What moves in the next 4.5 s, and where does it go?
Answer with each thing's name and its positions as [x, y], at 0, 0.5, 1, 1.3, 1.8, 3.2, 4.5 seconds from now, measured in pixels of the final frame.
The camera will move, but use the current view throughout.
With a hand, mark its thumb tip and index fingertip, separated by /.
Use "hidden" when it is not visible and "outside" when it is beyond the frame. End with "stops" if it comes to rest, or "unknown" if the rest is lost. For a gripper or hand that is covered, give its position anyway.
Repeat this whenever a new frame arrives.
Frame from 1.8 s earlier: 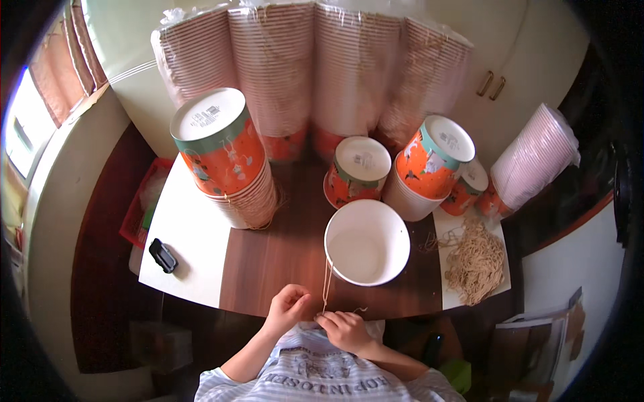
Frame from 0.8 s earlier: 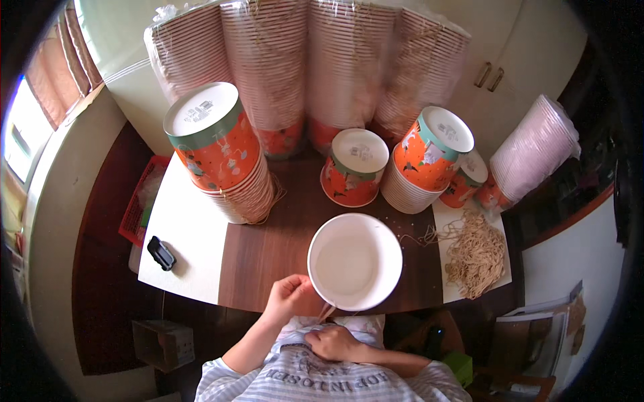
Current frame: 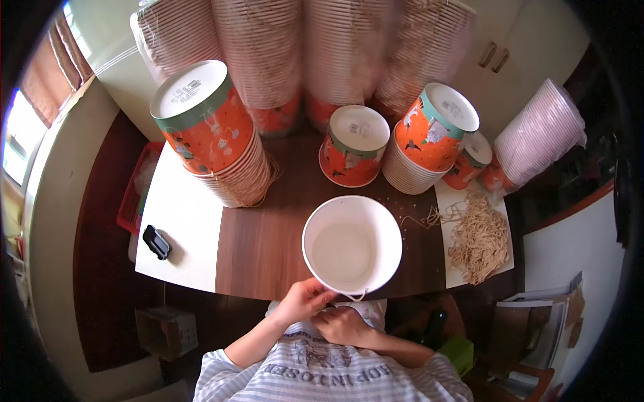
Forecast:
orange paper bucket with white interior: [352, 245] [357, 218] [356, 222] [355, 223] [355, 222] [357, 223] [358, 212]
piece of tan twine: [348, 296] [339, 277] [339, 291] [339, 288] [340, 287] [347, 279] [329, 298]
left hand: [333, 294]/[337, 289] [328, 289]/[331, 285] [326, 300]/[331, 296] [336, 307]/[334, 303] [333, 302]/[337, 306] [343, 287]/[343, 289] [346, 259]/[342, 260]
right hand: [319, 324]/[318, 321] [328, 315]/[333, 299] [318, 326]/[318, 324] [318, 327]/[318, 322] [320, 328]/[319, 321] [326, 321]/[322, 319] [326, 326]/[327, 325]

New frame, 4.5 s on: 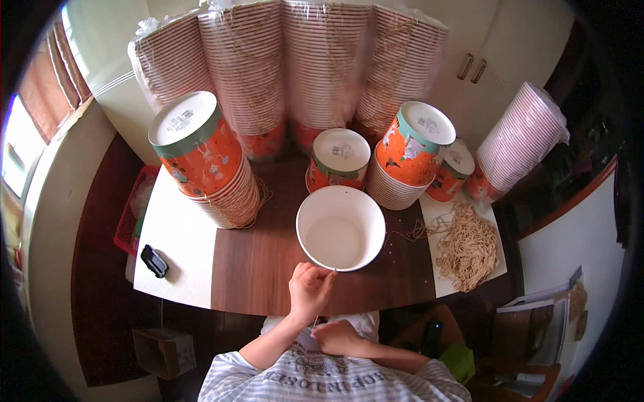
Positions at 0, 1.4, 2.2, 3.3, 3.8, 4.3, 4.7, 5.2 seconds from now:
orange paper bucket with white interior: [340, 228] [339, 250] [340, 251] [340, 249] [341, 249] [343, 255] [355, 265] [355, 266]
piece of tan twine: [320, 312] [363, 310] [313, 230] [307, 226] [306, 227] [307, 233] [315, 263] [351, 251]
left hand: [333, 273]/[329, 274] [359, 328]/[362, 316] [306, 230]/[297, 239] [298, 223]/[307, 224] [299, 228]/[307, 225] [298, 243]/[300, 236] [297, 275]/[299, 275] [297, 255]/[302, 252]
right hand: [320, 340]/[321, 339] [421, 253]/[407, 280] [309, 238]/[305, 232] [313, 229]/[313, 227] [313, 228]/[314, 226] [314, 235]/[313, 232] [326, 256]/[320, 249] [344, 261]/[325, 236]

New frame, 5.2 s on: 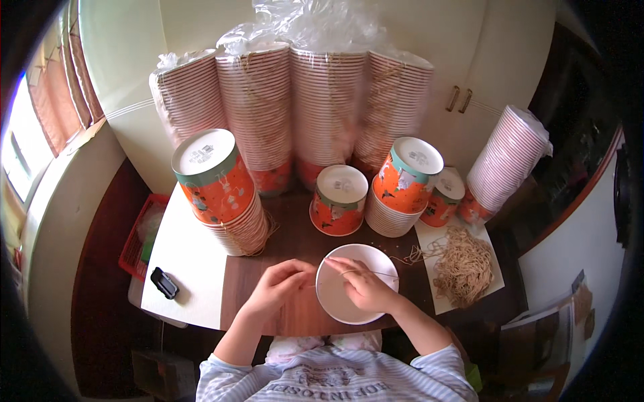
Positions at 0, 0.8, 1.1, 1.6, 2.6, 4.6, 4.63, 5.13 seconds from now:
orange paper bucket with white interior: [356, 284] [360, 269] stops
piece of tan twine: [352, 272] [342, 265] [338, 270] [337, 266] [335, 277] [331, 279] [331, 279] [328, 287]
left hand: [304, 276]/[309, 274] [332, 275]/[335, 277] [324, 271]/[324, 272] [320, 278]/[316, 277] [312, 284]/[309, 278] [319, 284]/[320, 282] [319, 284]/[322, 282] [319, 284]/[325, 285]
right hand: [347, 282]/[329, 259] [343, 273]/[334, 267] [346, 270]/[346, 268] [329, 302]/[330, 300] [330, 278]/[334, 269] [326, 281]/[332, 272] [326, 281]/[332, 271] [327, 290]/[327, 283]

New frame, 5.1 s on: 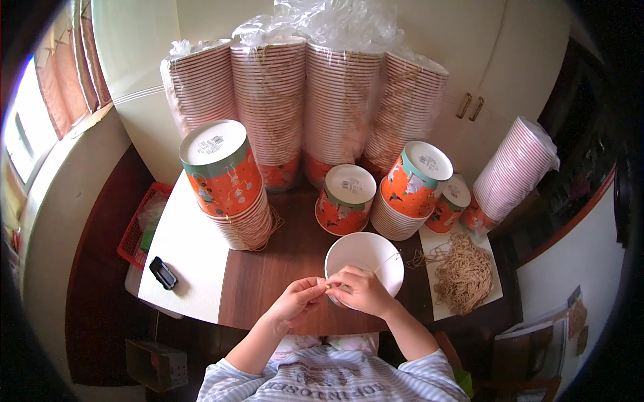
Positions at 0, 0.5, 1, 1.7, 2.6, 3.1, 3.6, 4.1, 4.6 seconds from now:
orange paper bucket with white interior: [364, 269] [365, 271] [362, 273] [357, 272] [357, 273] [354, 273] [327, 259] [329, 263] [334, 259]
piece of tan twine: [332, 286] [333, 282] [331, 281] [330, 279] [334, 284] [318, 304] [361, 279] [358, 274] [359, 271]
left hand: [322, 283]/[328, 285] [326, 290]/[328, 280] [320, 278]/[320, 278] [313, 274]/[313, 277] [324, 287]/[322, 281] [315, 289]/[312, 286] [314, 299]/[316, 296] [325, 308]/[329, 307] [326, 299]/[328, 301]
right hand: [330, 290]/[331, 282] [336, 279]/[338, 277] [337, 279]/[337, 277] [339, 276]/[341, 277] [337, 278]/[341, 267] [321, 324]/[325, 315] [331, 316]/[336, 310] [333, 316]/[338, 317] [334, 320]/[338, 324]

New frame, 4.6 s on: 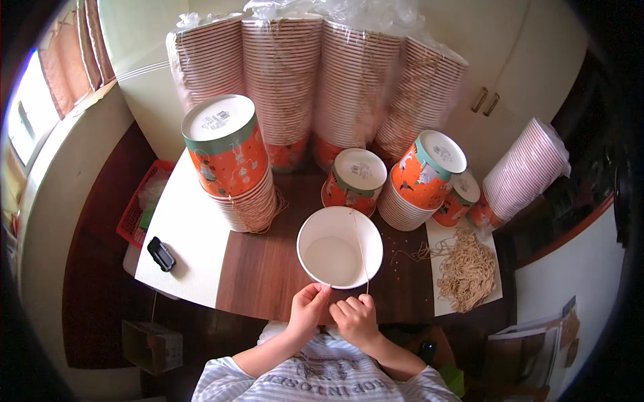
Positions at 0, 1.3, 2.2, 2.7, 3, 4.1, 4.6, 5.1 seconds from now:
orange paper bucket with white interior: [339, 247] [333, 267] [208, 101] [217, 124] [225, 142] stops
orange paper bucket with white interior: [354, 183] [354, 183] [354, 183] [354, 183] [354, 183] [354, 183] [351, 186] [362, 234]
piece of tan twine: [364, 261] [337, 273] [232, 168] [231, 183] [241, 194] [236, 202] [236, 202] hidden
left hand: [328, 288]/[330, 290] [294, 266]/[293, 243] [185, 121]/[187, 127] [195, 150]/[201, 148] [202, 166]/[206, 160] [200, 173]/[201, 167] [262, 267]/[258, 260] [274, 269]/[271, 256]
right hand: [335, 311]/[339, 315] [360, 273]/[359, 271] [270, 115]/[267, 115] [270, 131]/[263, 131] [274, 145]/[268, 146] [274, 153]/[270, 147] [357, 192]/[359, 183] [412, 208]/[399, 201]

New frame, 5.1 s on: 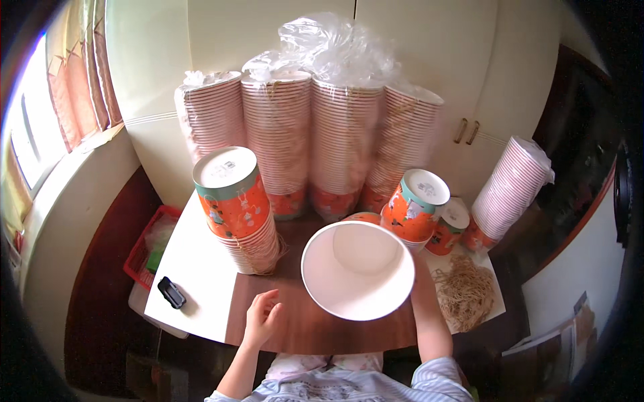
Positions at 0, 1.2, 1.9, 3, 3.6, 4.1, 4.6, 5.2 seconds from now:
orange paper bucket with white interior: [358, 267] [315, 315] [266, 324] [335, 309] [357, 305] stops
piece of tan twine: hidden [400, 284] [400, 284] [425, 281] [383, 274] [385, 286] stops
right hand: [402, 241]/[390, 236] [375, 353]/[375, 347] [327, 319]/[326, 311] [395, 290]/[394, 289] [389, 275]/[388, 269] [344, 304]/[340, 297] [334, 298]/[332, 291] [330, 300]/[329, 296]

